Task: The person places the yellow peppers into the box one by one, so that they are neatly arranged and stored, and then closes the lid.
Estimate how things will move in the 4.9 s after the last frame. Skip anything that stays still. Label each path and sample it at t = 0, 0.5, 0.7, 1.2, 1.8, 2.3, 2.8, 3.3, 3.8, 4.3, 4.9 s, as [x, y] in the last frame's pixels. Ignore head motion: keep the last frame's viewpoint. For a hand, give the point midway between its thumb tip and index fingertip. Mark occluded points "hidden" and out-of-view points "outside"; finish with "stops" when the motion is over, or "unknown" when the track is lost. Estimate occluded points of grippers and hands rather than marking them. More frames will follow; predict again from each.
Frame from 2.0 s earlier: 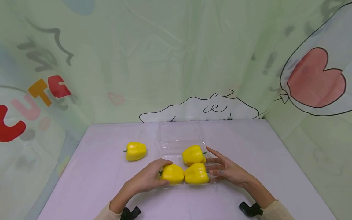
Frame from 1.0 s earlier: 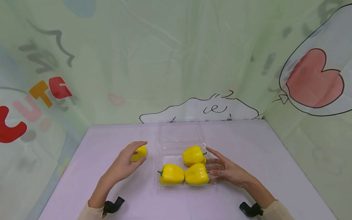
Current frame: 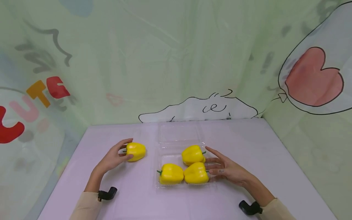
yellow bell pepper: [136, 152] [136, 152] [136, 152] [135, 152] [141, 150] [151, 150] [157, 149] [167, 151] [172, 153] stops
left hand: [141, 147] [141, 148] [141, 148] [140, 149] [147, 147] [156, 147] [162, 147] [172, 148] [178, 150] stops

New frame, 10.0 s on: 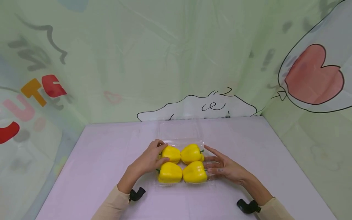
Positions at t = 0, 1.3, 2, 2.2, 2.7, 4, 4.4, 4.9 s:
left hand: [177, 152] [169, 139] [164, 131] [164, 130] [166, 130] [164, 125] [162, 126] [159, 137]

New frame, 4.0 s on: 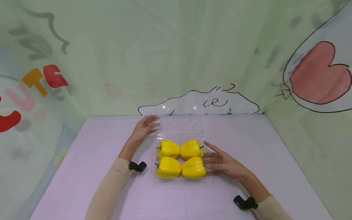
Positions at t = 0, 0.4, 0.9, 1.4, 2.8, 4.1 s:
clear plastic clamshell box: [180, 146] [181, 147] [181, 151] [182, 156] [181, 158] [181, 159]
left hand: [165, 120] [163, 122] [159, 132] [160, 151] [163, 163] [162, 180]
right hand: [213, 153] [213, 153] [213, 153] [214, 154] [217, 166] [219, 179]

